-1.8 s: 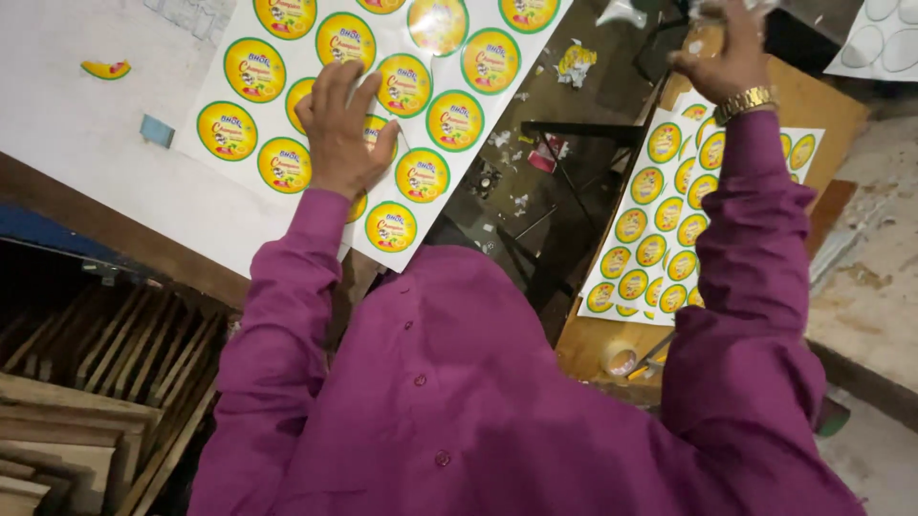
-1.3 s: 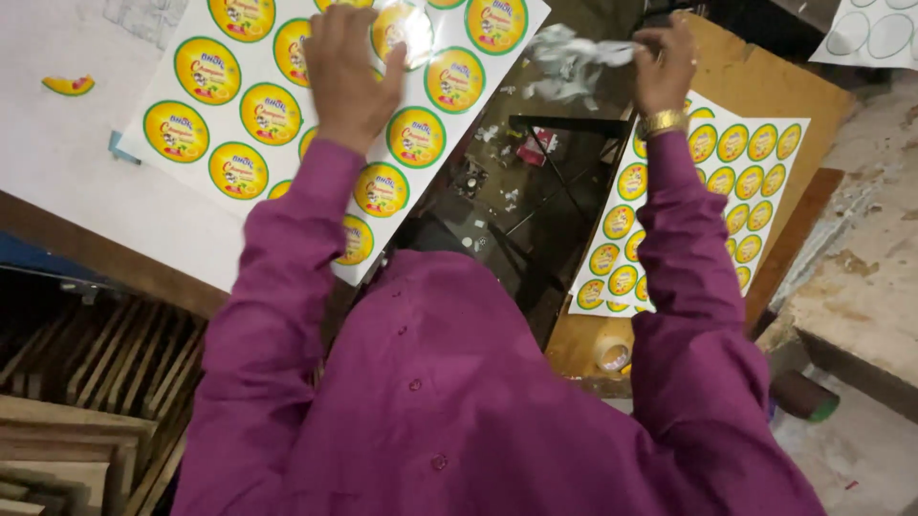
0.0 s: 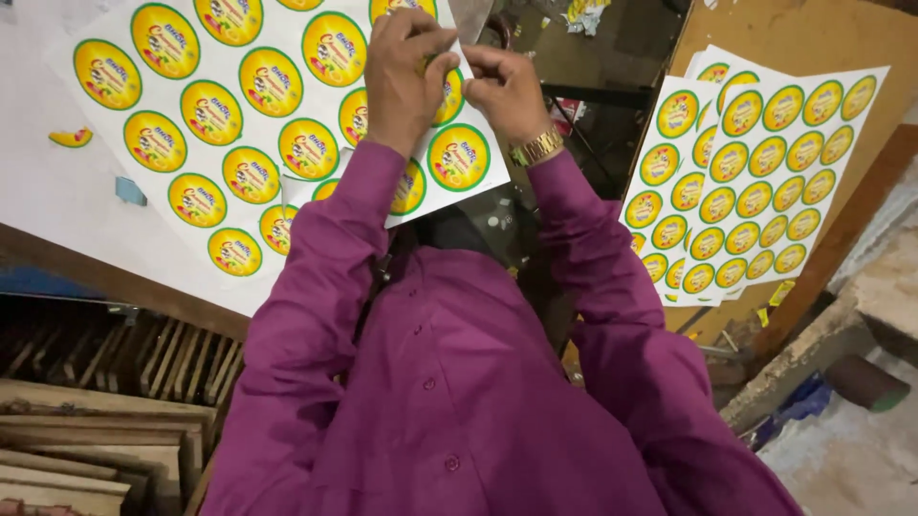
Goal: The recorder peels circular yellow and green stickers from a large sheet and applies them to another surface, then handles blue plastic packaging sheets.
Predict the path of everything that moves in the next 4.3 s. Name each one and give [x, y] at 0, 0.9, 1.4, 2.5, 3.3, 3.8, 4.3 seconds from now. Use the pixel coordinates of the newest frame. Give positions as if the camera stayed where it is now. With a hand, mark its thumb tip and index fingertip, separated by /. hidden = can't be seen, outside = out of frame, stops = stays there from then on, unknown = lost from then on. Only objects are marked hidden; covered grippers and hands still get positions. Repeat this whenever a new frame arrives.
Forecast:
large sheet of round yellow-green stickers: [280, 100] [278, 98] [280, 112] [258, 111] [260, 116] [256, 123] [248, 126]
white strip of sticker trim: hidden hidden hidden [419, 130] [448, 102] [424, 153] [400, 191]
left hand: [452, 56]/[450, 30] [443, 165]/[435, 158] [443, 192]/[432, 196] [418, 142]/[384, 111] [422, 137]/[369, 101] [416, 166]/[389, 134] [394, 194]/[384, 190]
right hand: [467, 85]/[455, 51] [456, 46]/[467, 53] [454, 82]/[469, 65] [428, 158]/[435, 129] [461, 109]/[459, 106] [446, 158]/[438, 146] [442, 152]/[433, 131]

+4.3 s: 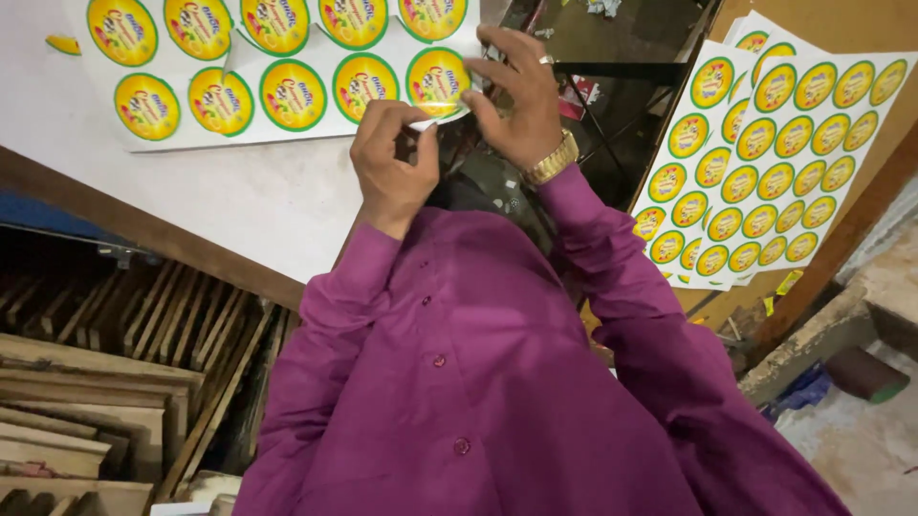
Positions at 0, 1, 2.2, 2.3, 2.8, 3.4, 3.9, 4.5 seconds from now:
large sheet of round yellow-green stickers: [280, 32] [280, 50] [287, 49] [286, 51] [293, 60] [292, 79] [298, 89] [297, 94]
white strip of sticker trim: [438, 122] [318, 110] [382, 116] [387, 113] [356, 113] [371, 88] [393, 86] [357, 96]
left hand: [430, 126]/[422, 119] [297, 86]/[273, 87] [386, 125]/[377, 94] [384, 129]/[378, 91] [346, 120]/[351, 90] [379, 90]/[337, 57] [376, 96]/[332, 55] [369, 127]/[340, 107]
right hand: [482, 88]/[476, 61] [460, 107]/[484, 85] [469, 112]/[474, 82] [469, 110]/[474, 80] [473, 104]/[476, 71] [383, 93]/[394, 61] [417, 63]/[417, 59] [398, 89]/[372, 51]

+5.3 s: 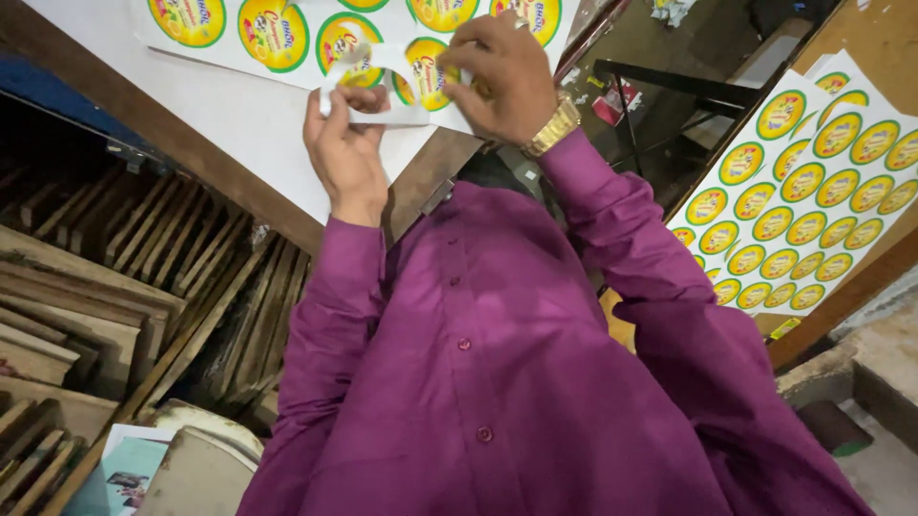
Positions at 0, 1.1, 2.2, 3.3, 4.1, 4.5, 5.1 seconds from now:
large sheet of round yellow-green stickers: [366, 29] [382, 25] [382, 25] [382, 25] [371, 19] [372, 17] outside
white strip of sticker trim: [366, 79] [366, 112] [350, 115] [328, 95] [225, 78] [212, 92] [380, 107]
left hand: [332, 90]/[342, 87] [364, 42]/[321, 43] [340, 50]/[329, 73] [354, 111]/[318, 103] [220, 82]/[196, 72] [200, 109]/[185, 103] [352, 138]/[336, 114]
right hand: [463, 72]/[458, 46] [423, 83]/[391, 70] [427, 72]/[391, 49] [414, 75]/[380, 48] [422, 87]/[378, 44] [417, 80]/[379, 44] [334, 36]/[332, 7]

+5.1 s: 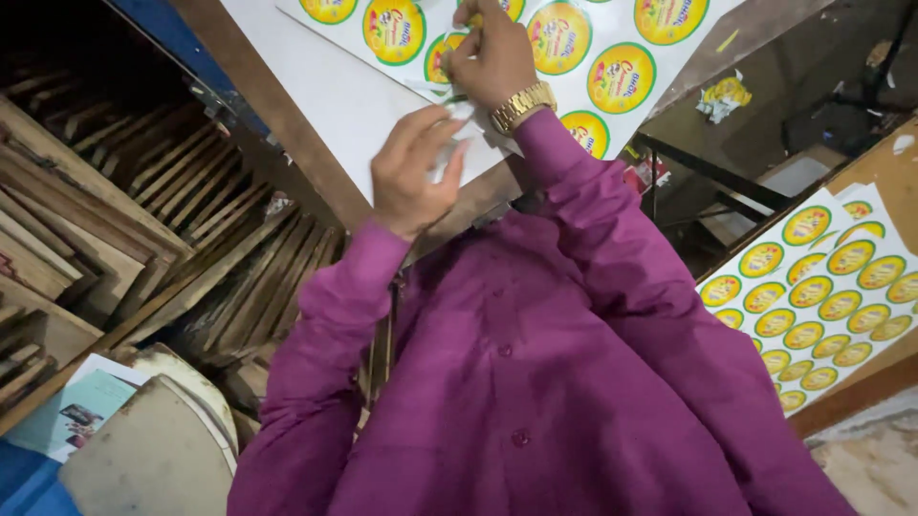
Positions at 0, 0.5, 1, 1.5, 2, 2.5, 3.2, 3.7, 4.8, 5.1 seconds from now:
large sheet of round yellow-green stickers: [509, 29] [533, 32] [514, 29] [472, 21] [467, 19] [537, 46] [500, 41] [462, 40] [448, 45] [442, 43]
white strip of sticker trim: [466, 122] [449, 129] [443, 109] [418, 104] [418, 111] [429, 114] [409, 141] [417, 190] [445, 135] [448, 134]
left hand: [450, 141]/[445, 117] [400, 26]/[388, 14] [416, 32]/[386, 25] [420, 27]/[393, 10] [419, 32]/[388, 14] [450, 56]/[430, 39] [438, 54]/[419, 33] [411, 45]/[392, 24] [422, 42]/[417, 28] [406, 12]/[393, 4]
right hand: [449, 50]/[455, 25] [433, 34]/[453, 15] [451, 42]/[445, 41] [427, 35]/[434, 41] [434, 38]/[440, 41] [428, 54]/[448, 31] [407, 97]/[419, 64] [422, 145]/[444, 131] [465, 68]/[479, 20] [469, 72]/[482, 23]

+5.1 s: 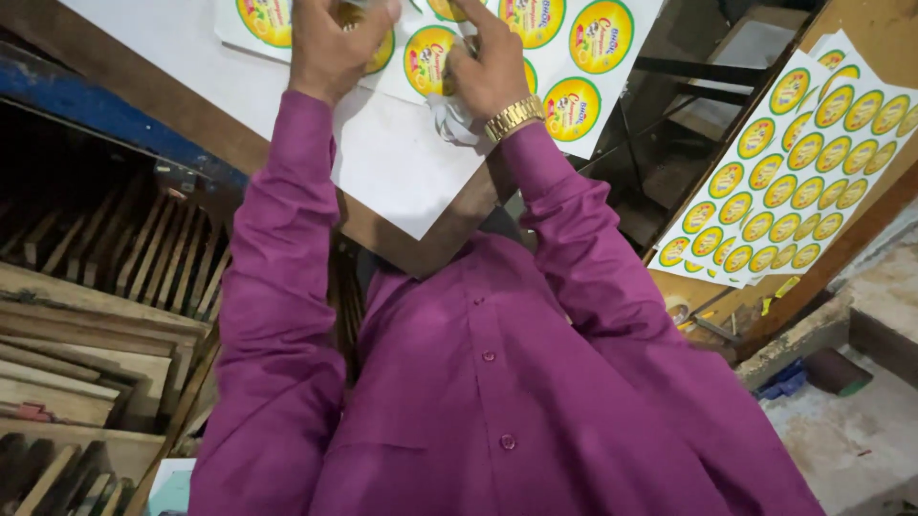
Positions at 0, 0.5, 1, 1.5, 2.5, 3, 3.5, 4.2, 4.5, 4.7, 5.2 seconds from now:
large sheet of round yellow-green stickers: [445, 32] [440, 22] [440, 22] outside [623, 129] [645, 132] [580, 112] [487, 85] [607, 106] [593, 97] [638, 111]
white strip of sticker trim: [456, 120] [484, 133] [525, 223] [585, 257] [522, 242] [526, 206] [530, 171] [622, 185] [598, 185] hidden hidden
left hand: [387, 11]/[368, 7] [463, 175]/[431, 128] [504, 233]/[509, 196] [311, 13]/outside [446, 215]/[438, 197] [437, 197]/[440, 170] [428, 193]/[419, 173] outside [573, 131]/[549, 57] [573, 133]/[572, 46] [577, 140]/[589, 55]
right hand: [458, 50]/outside [563, 82]/[501, 59] [555, 218]/[551, 203] [567, 244]/[574, 263] [535, 258]/[530, 250] [525, 212]/[530, 186] [546, 151]/[544, 154] [654, 165]/[639, 164] [627, 165]/[669, 143] [602, 126]/[618, 91] [587, 194]/[576, 175]

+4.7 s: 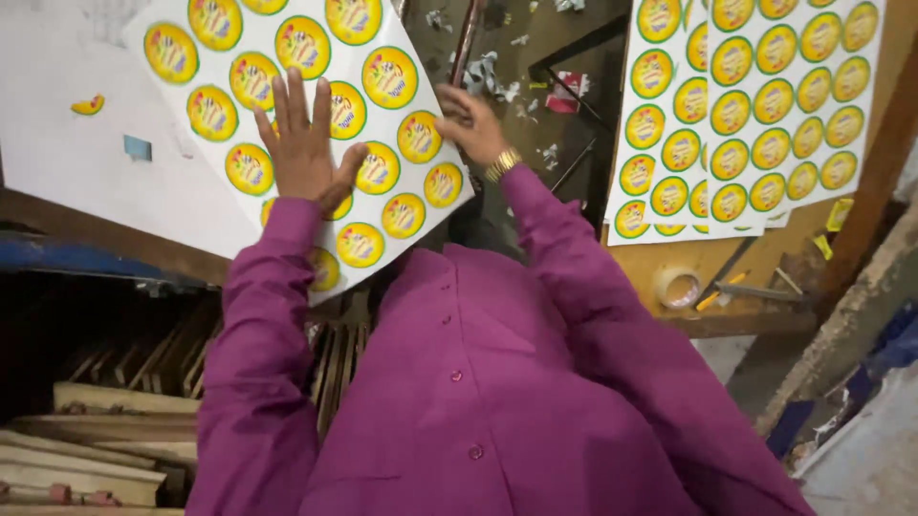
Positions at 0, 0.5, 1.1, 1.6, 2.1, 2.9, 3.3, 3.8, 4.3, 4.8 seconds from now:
large sheet of round yellow-green stickers: [308, 107] [323, 105] [328, 89] [321, 79] [328, 90] [410, 54] [342, 64] [324, 67] [352, 75] [429, 71]
left hand: [365, 142]/[312, 75] [370, 146]/[333, 75] [378, 163]/[355, 87] [362, 172]/[350, 95] [356, 176]/[345, 100] [287, 120]/[298, 111] [261, 161]/[266, 145] [259, 171]/[263, 153] [266, 209]/[269, 186] [300, 205]/[298, 184]
right hand: [440, 124]/[446, 89] [443, 190]/[432, 176] [415, 55]/[406, 44] outside outside outside outside [448, 72]/[450, 56] [478, 79]/[480, 67] [556, 92]/[556, 76]

